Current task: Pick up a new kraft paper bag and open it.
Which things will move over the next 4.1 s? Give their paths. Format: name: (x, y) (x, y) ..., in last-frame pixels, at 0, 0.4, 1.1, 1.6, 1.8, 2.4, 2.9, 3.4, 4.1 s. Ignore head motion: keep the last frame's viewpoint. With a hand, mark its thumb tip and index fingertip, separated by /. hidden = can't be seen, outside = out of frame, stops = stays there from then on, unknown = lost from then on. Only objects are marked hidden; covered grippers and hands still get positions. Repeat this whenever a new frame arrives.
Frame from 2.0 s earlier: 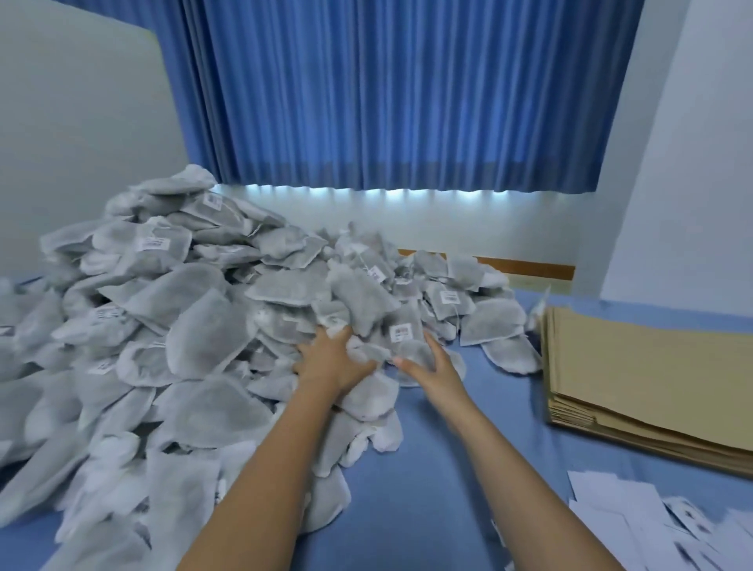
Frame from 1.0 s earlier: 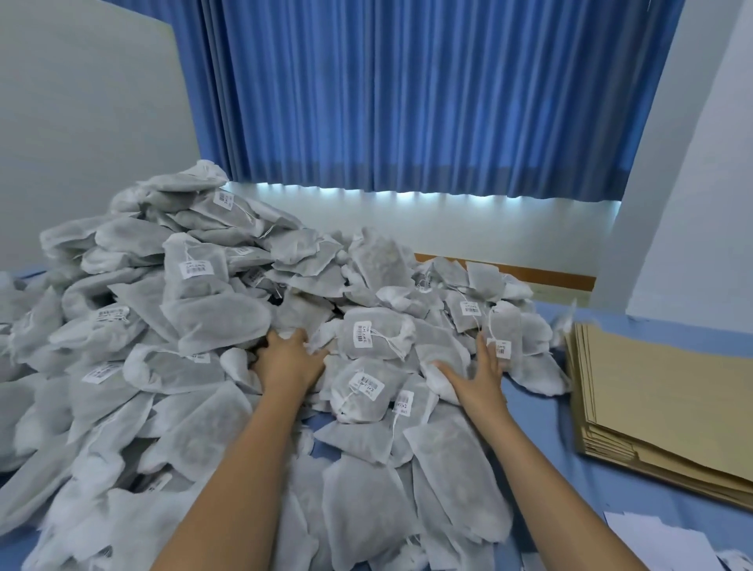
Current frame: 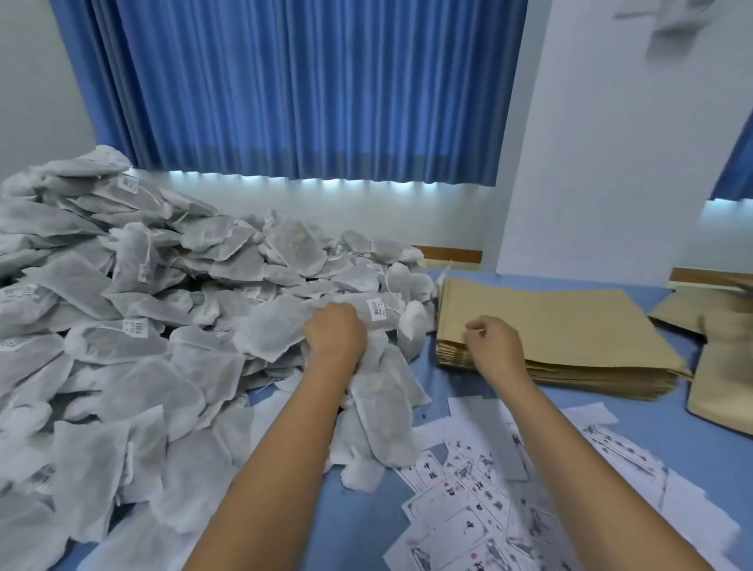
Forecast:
kraft paper bag: (553, 324) (548, 329) (529, 330) (540, 298) (517, 331) (512, 333) (491, 337) (474, 321) (528, 328)
left hand: (347, 317)/(342, 318) (448, 333)/(453, 325) (437, 355)/(445, 348) (504, 357)/(492, 308) (530, 391)/(536, 375) (529, 395)/(525, 381) (513, 395)/(517, 394) (478, 357)/(475, 359) (488, 332)/(502, 321)
right hand: (470, 332)/(467, 325) (472, 349)/(478, 339) (612, 370)/(629, 373) (564, 385)/(567, 373) (515, 393)/(504, 387) (536, 381)/(540, 395) (513, 394)/(519, 401) (507, 400)/(508, 398) (577, 391)/(579, 389)

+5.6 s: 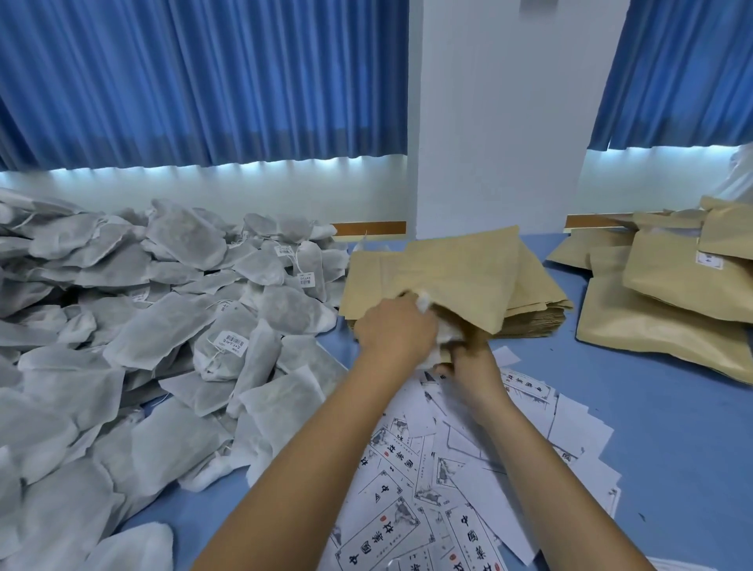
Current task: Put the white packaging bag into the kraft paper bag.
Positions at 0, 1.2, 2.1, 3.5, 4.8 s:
kraft paper bag: (453, 280) (450, 288) (443, 300) (416, 285) (420, 289)
white mesh sachet: (224, 345) (224, 345) (308, 323) hidden hidden
left hand: (419, 304)/(412, 317) (442, 315)/(444, 328) (355, 348)/(330, 295) (420, 316)/(420, 310) (407, 314)/(407, 296)
right hand: (452, 349)/(442, 333) (456, 341)/(448, 327) (450, 340)/(438, 337) (433, 348)/(425, 330) (429, 358)/(416, 336)

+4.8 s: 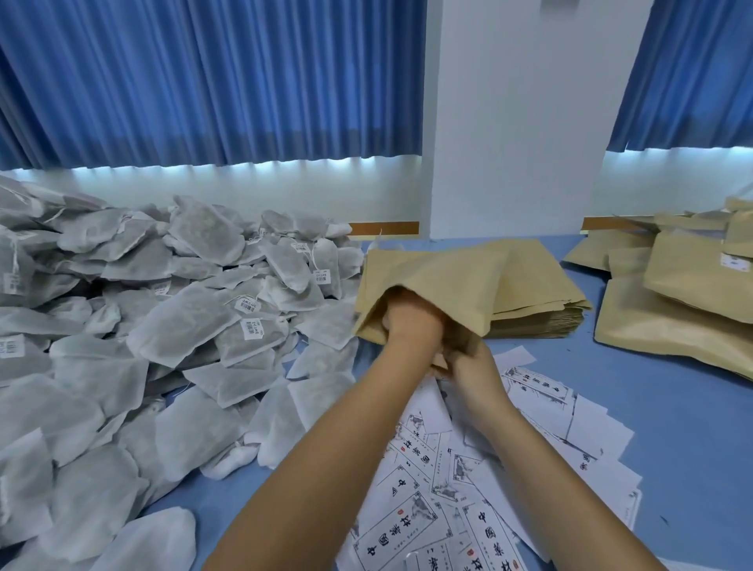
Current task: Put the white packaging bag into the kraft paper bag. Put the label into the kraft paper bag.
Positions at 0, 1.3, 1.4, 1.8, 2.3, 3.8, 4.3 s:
kraft paper bag: (438, 286) (456, 284) (457, 281) (457, 280) (447, 281) (432, 297) (414, 297)
left hand: (424, 311)/(424, 293) (449, 308)/(456, 314) (453, 317)/(451, 327) (443, 321)/(440, 315) (446, 318)/(439, 317) (419, 328)/(433, 333) (399, 336)/(400, 330)
right hand: (446, 356)/(433, 333) (472, 350)/(457, 332) (473, 348)/(461, 334) (472, 346)/(461, 332) (458, 346)/(450, 334) (472, 327)/(469, 321) (491, 324)/(486, 330)

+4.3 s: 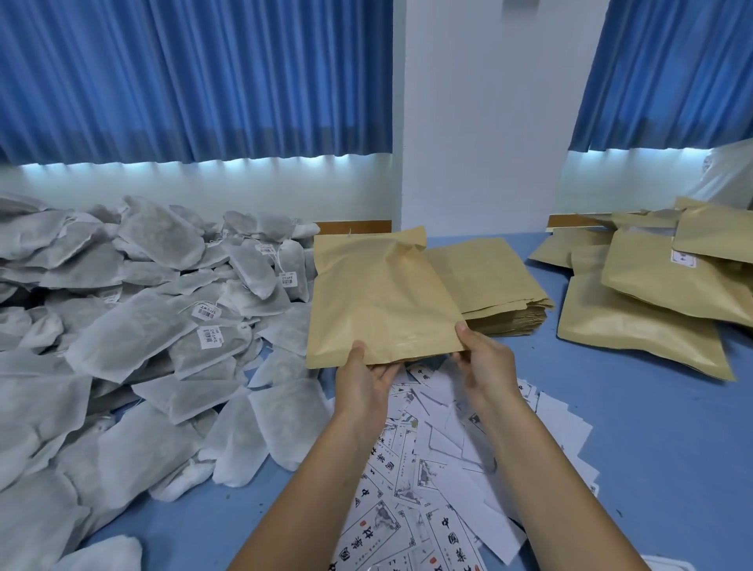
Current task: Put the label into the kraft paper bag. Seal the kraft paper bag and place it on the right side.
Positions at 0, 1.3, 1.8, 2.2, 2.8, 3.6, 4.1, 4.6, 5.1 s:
kraft paper bag: (379, 299) (390, 301) (396, 304) (401, 303) (413, 302) (423, 300) stops
left hand: (364, 340)/(365, 334) (377, 344)/(379, 336) (386, 345)/(399, 340) (398, 346)/(404, 340) (384, 347)/(386, 349) (408, 356)/(406, 364) (385, 349)/(392, 354) (387, 348)/(394, 356) (402, 357)/(399, 359)
right hand: (455, 325)/(451, 331) (427, 339)/(431, 337) (422, 340)/(425, 340) (420, 341)/(422, 338) (425, 340)/(431, 348) (409, 354)/(414, 357) (423, 347)/(427, 341) (415, 346)/(418, 344) (407, 356)/(415, 359)

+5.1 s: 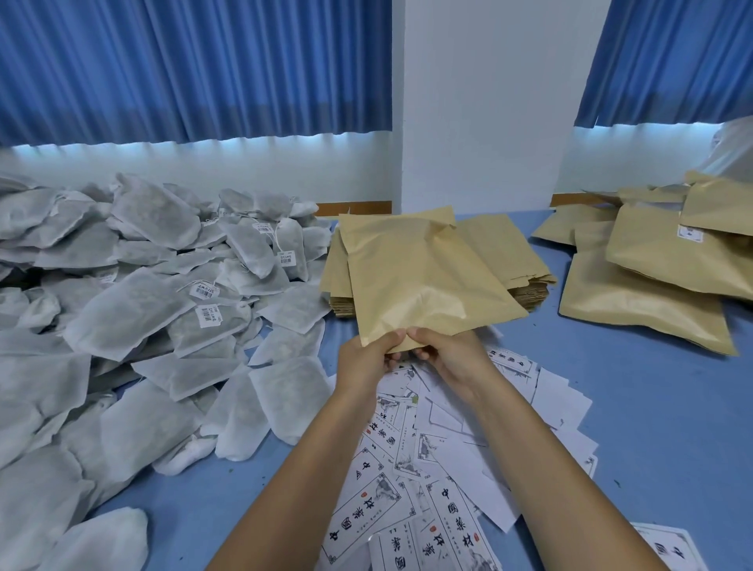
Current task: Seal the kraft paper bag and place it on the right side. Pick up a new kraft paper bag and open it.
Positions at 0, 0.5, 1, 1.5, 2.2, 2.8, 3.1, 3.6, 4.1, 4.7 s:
kraft paper bag: (421, 280) (427, 280) (417, 278) (462, 249) (670, 206) (539, 213) stops
kraft paper bag: (504, 247) (504, 247) (504, 247) (504, 247) (504, 247) (475, 247) (458, 255) (422, 225) (455, 259) (363, 286)
left hand: (402, 333)/(399, 336) (380, 326)/(399, 338) (368, 330)/(383, 335) (405, 321)/(409, 296) (603, 253)/(615, 238) (459, 292)/(478, 273) (451, 326)/(459, 303) (465, 247)/(471, 265) (382, 310)/(417, 283) (400, 344)/(404, 327)
right hand: (407, 333)/(416, 336) (413, 324)/(412, 324) (462, 308)/(461, 316) (515, 307)/(508, 312) (720, 261)/(726, 248) (542, 288)/(537, 292) (490, 298)/(476, 304) (488, 296)/(461, 306) (460, 306)/(456, 295) (404, 349)/(396, 330)

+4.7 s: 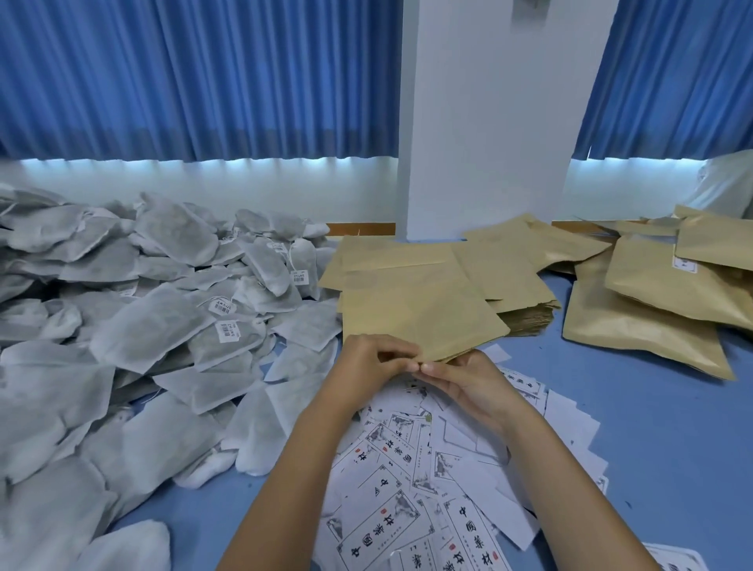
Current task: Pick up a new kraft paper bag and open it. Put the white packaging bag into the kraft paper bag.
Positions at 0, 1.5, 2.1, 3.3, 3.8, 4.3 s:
kraft paper bag: (414, 306) (391, 289) (418, 290) (382, 291) (406, 290) (425, 284)
white mesh sachet: (294, 403) (294, 403) (299, 425) hidden (384, 306) (409, 306)
white mesh sachets: (151, 327) (151, 327) (151, 327) (151, 327) (154, 337) (337, 317)
left hand: (416, 363)/(419, 347) (354, 326)/(380, 311) (336, 417)/(282, 373) (398, 326)/(391, 318) (247, 332)/(194, 297) (340, 333)/(312, 284)
right hand: (420, 367)/(411, 349) (458, 371)/(437, 334) (443, 349)/(431, 337) (406, 349)/(399, 342) (417, 340)/(405, 334) (428, 339)/(420, 326)

